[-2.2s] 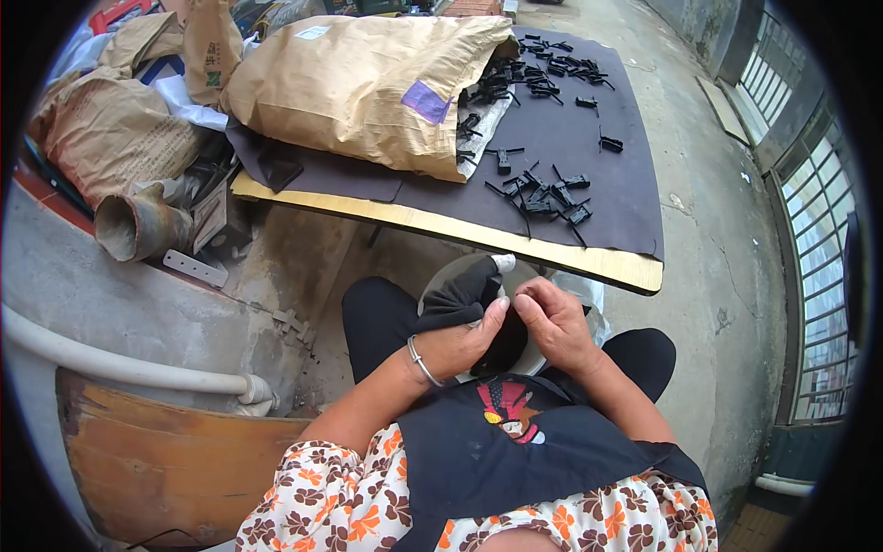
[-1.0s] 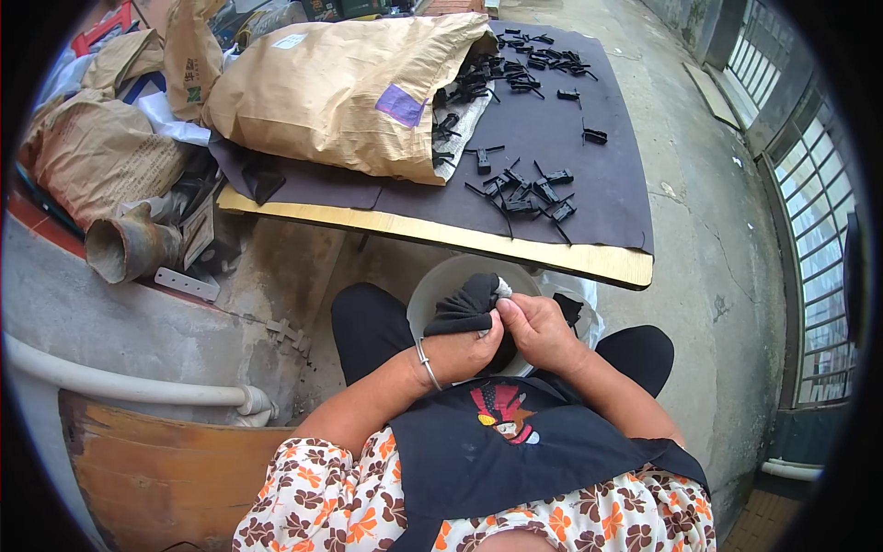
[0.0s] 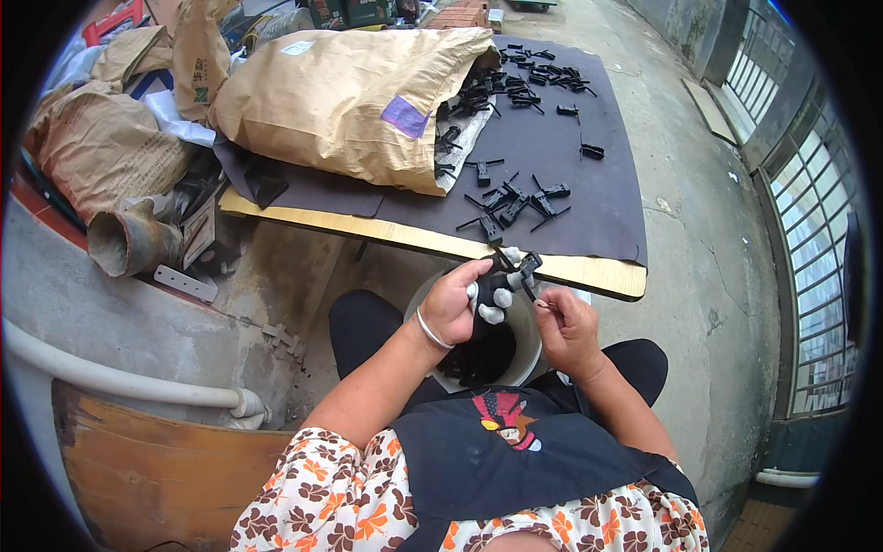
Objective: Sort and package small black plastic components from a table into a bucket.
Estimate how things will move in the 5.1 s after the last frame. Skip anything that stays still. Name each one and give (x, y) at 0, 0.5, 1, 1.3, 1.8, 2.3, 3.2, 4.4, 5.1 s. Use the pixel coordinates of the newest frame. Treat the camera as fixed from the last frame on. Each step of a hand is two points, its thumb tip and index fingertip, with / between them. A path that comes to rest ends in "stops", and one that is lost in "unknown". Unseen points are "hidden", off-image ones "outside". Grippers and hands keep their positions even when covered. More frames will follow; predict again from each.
black plastic part with thin stems: (528, 265) (491, 285) (476, 296) (482, 293) (482, 301) (468, 281) (476, 296) hidden hidden
black plastic part with thin stems: (490, 229) (490, 229) (490, 229) (490, 229) (490, 229) (490, 229) (490, 229) (483, 293) (486, 289)
small metal trimming blade: (541, 304) (518, 315) (509, 303) (503, 296) (502, 306) (501, 315) hidden (503, 296) (501, 303)
left hand: (485, 261)/(514, 264) (504, 290)/(507, 312) (491, 309)/(498, 281) (496, 310)/(500, 287) (494, 311)/(500, 287) (477, 293)/(483, 266) (481, 310)/(483, 288) (472, 285)/(489, 281) (491, 305)/(497, 283)
right hand: (538, 302)/(542, 304) (504, 324)/(522, 306) (497, 296)/(508, 301) (508, 297)/(518, 305) (495, 298)/(513, 310) (501, 317)/(502, 309) (486, 300)/(498, 310) (505, 299)/(490, 274) (496, 298)/(508, 305)

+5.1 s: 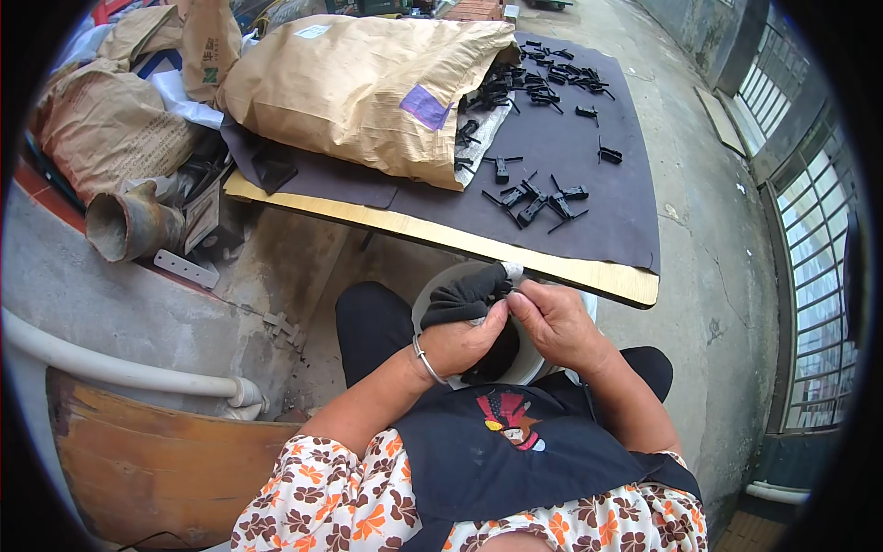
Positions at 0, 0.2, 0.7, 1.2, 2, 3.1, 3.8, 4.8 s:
black plastic part with thin stems: (560, 206) (560, 206) (560, 206) (560, 206) (560, 206) (532, 260) (512, 297) (507, 300)
small metal trimming blade: (515, 303) (514, 305) (512, 309) (524, 296) (584, 238) (545, 286) (524, 291) (520, 289)
left hand: (506, 305)/(512, 282) (503, 310)/(512, 285) (497, 294)/(503, 269) (506, 318)/(518, 299) (495, 305)/(493, 279) (500, 275)/(513, 265) (517, 304)/(529, 294) (514, 317)/(526, 295)
right hand: (511, 298)/(522, 305) (510, 297)/(519, 309) (513, 312)/(512, 307) (512, 310)/(522, 304) (572, 241)/(577, 236) (541, 289)/(545, 281) (516, 306)/(528, 301) (518, 297)/(530, 300)

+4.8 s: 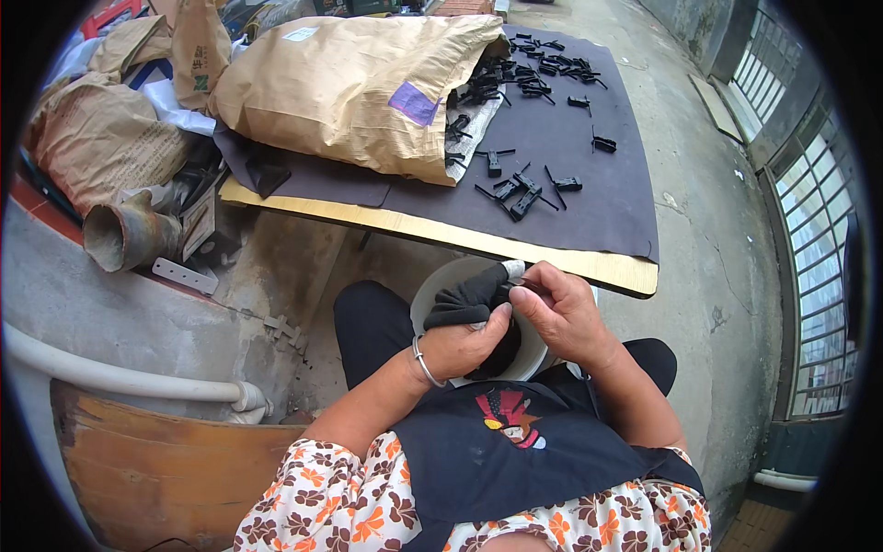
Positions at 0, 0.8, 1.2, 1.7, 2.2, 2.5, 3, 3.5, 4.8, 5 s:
black plastic part with thin stems: (523, 203) (523, 203) (523, 203) (523, 203) (523, 203) (523, 203) (519, 221) (506, 280) (485, 277) (476, 277)
small metal trimming blade: (515, 283) (517, 293) (523, 310) (519, 295) (512, 286) (508, 281) (553, 227) (521, 284) (512, 301) (515, 306)
left hand: (510, 311)/(522, 288) (506, 297)/(505, 259) (495, 293)/(499, 265) (506, 311)/(515, 287) (498, 311)/(510, 293) (495, 304)/(495, 281) (487, 272)/(481, 236) (504, 303)/(512, 275) (489, 291)/(494, 261) (485, 291)/(488, 263)
right hand: (513, 291)/(526, 293) (518, 304)/(515, 299) (526, 314)/(519, 303) (516, 308)/(528, 306) (502, 301)/(514, 310) (518, 280)/(531, 289) (548, 235)/(553, 245) (511, 295)/(526, 296) (512, 307)/(514, 303) (514, 311)/(514, 299)

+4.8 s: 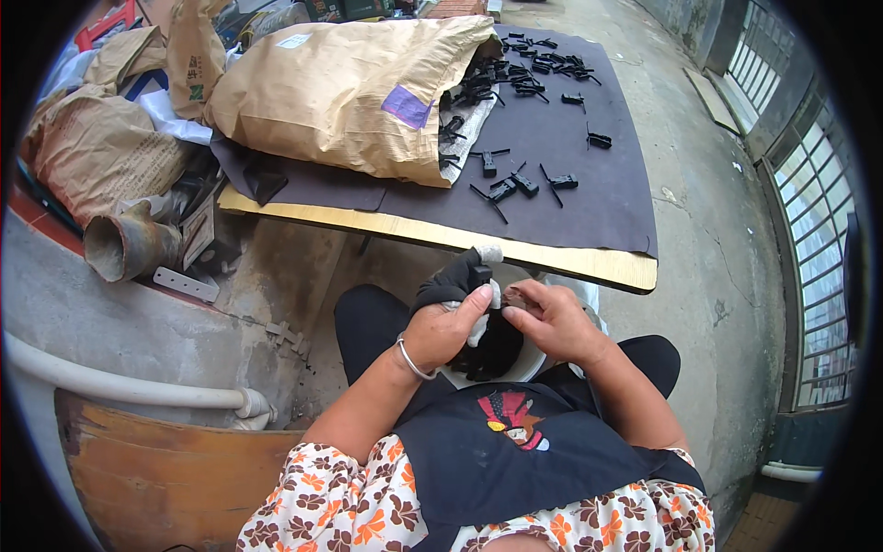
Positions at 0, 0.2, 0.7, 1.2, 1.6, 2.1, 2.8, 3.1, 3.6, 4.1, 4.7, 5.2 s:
black plastic part with thin stems: (481, 277) (473, 278) (491, 294) (497, 295) hidden hidden hidden hidden hidden hidden hidden hidden
black plastic part with thin stems: (563, 182) (563, 182) (563, 182) (563, 182) (563, 182) (498, 261) (505, 281) (499, 291) (503, 296) (505, 304) (487, 286) (499, 302)
small metal trimming blade: (510, 301) (514, 305) (506, 299) (510, 298) (513, 297) (516, 295) (520, 285) (515, 289) hidden hidden (523, 301) (523, 299)
left hand: (487, 291)/(491, 261) (483, 291)/(485, 263) (494, 311)/(505, 288) (505, 308)/(508, 290) (494, 301)/(494, 276) (477, 263)/(496, 257) (500, 300)/(505, 274) (508, 305)/(516, 283) (510, 309)/(515, 285) (504, 314)/(510, 284) (490, 301)/(497, 272) (501, 321)/(516, 300)
right hand: (511, 306)/(513, 302) (513, 310)/(513, 299) (507, 305)/(518, 310) (503, 297)/(500, 318) (562, 211)/(578, 212) (522, 292)/(527, 288) (501, 301)/(522, 295) (512, 297)/(525, 301) (513, 300)/(527, 309) (505, 299)/(510, 315) (518, 311)/(520, 298) (506, 311)/(522, 311)

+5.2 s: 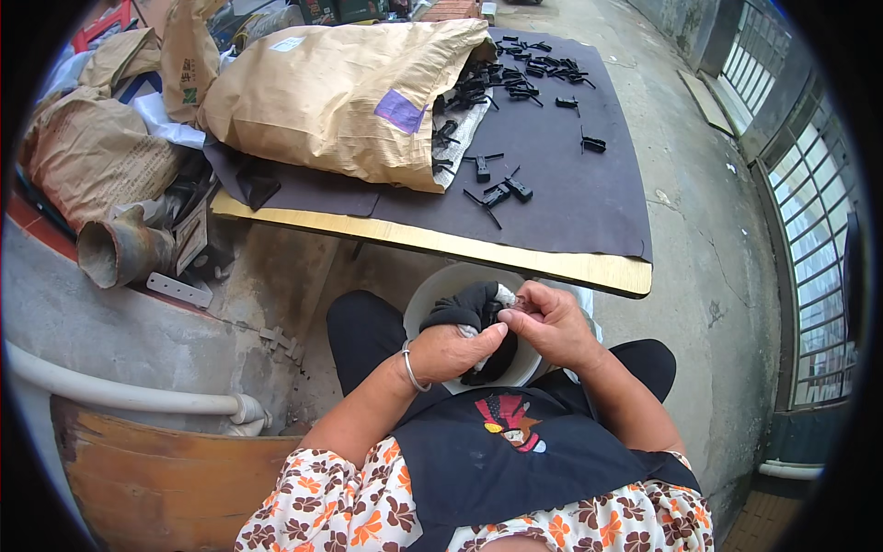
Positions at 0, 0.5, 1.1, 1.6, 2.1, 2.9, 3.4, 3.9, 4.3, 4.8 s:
black plastic part with thin stems: (493, 309) (487, 305) (484, 313) (463, 300) (458, 299) hidden hidden hidden hidden hidden
black plastic part with thin stems: (495, 196) (495, 196) (495, 196) (495, 196) (495, 196) (486, 289) (486, 304) (487, 303) (475, 288) (493, 301)
small metal trimming blade: (517, 305) (500, 311) (511, 283) (520, 261) (508, 221) (504, 318) (502, 291) (505, 293) stops
left hand: (495, 328)/(510, 306) (488, 320)/(496, 301) (489, 329)/(495, 320) (470, 315)/(479, 294) (459, 318)/(478, 282) (469, 277)/(493, 264) (499, 316)/(507, 287) (492, 309)/(496, 276) (486, 303)/(490, 267) (494, 314)/(506, 296)
right hand: (500, 317)/(516, 317) (502, 316)/(512, 323) (492, 318)/(496, 336) (516, 266)/(533, 275) (507, 227)/(519, 223) (500, 319)/(513, 309) (497, 296)/(514, 300) (495, 303)/(510, 312) (496, 307)/(501, 306) (505, 310)/(513, 298)

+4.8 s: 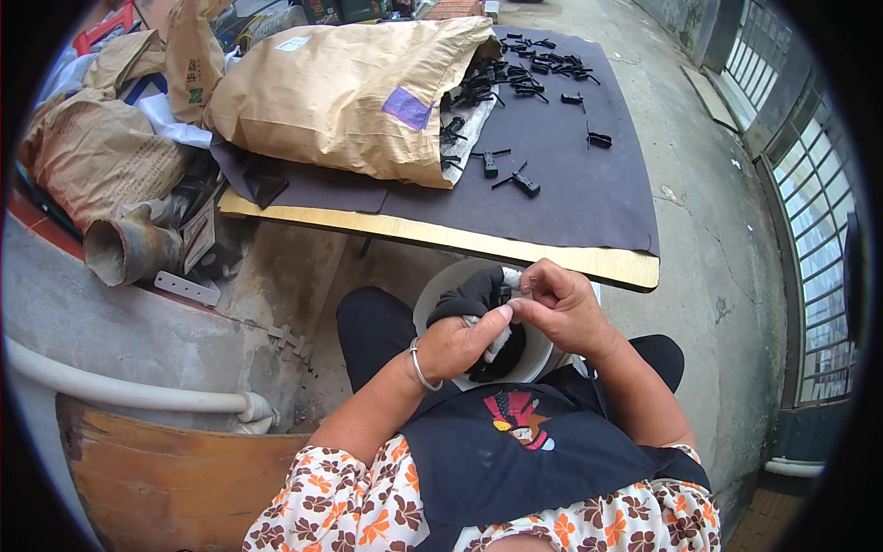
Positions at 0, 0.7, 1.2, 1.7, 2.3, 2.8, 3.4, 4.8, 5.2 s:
black plastic part with thin stems: (526, 184) (526, 184) (529, 186) (500, 277) (498, 286) (489, 283) (503, 294) hidden hidden
black plastic part with thin stems: (490, 164) (490, 164) (490, 164) (490, 164) (490, 164) (490, 164) (490, 164) (518, 173) (496, 275)
small metal trimming blade: (520, 290) hidden hidden (523, 283) hidden hidden (526, 283) (537, 189) (516, 286)
left hand: (503, 308)/(515, 290) (497, 309)/(504, 292) (484, 291)/(482, 271) (496, 279)/(511, 270) (508, 303)/(513, 277) (502, 295)/(501, 260) (502, 311)/(516, 287) (470, 294)/(482, 283) (483, 268)/(508, 276)
right hand: (514, 305)/(522, 292) (500, 295)/(511, 308) (529, 196)/(543, 184) (524, 292)/(507, 261) (513, 289)/(526, 294) (512, 289)/(517, 293) (516, 301)/(523, 285) (525, 187)/(535, 178) (528, 282)/(513, 257)

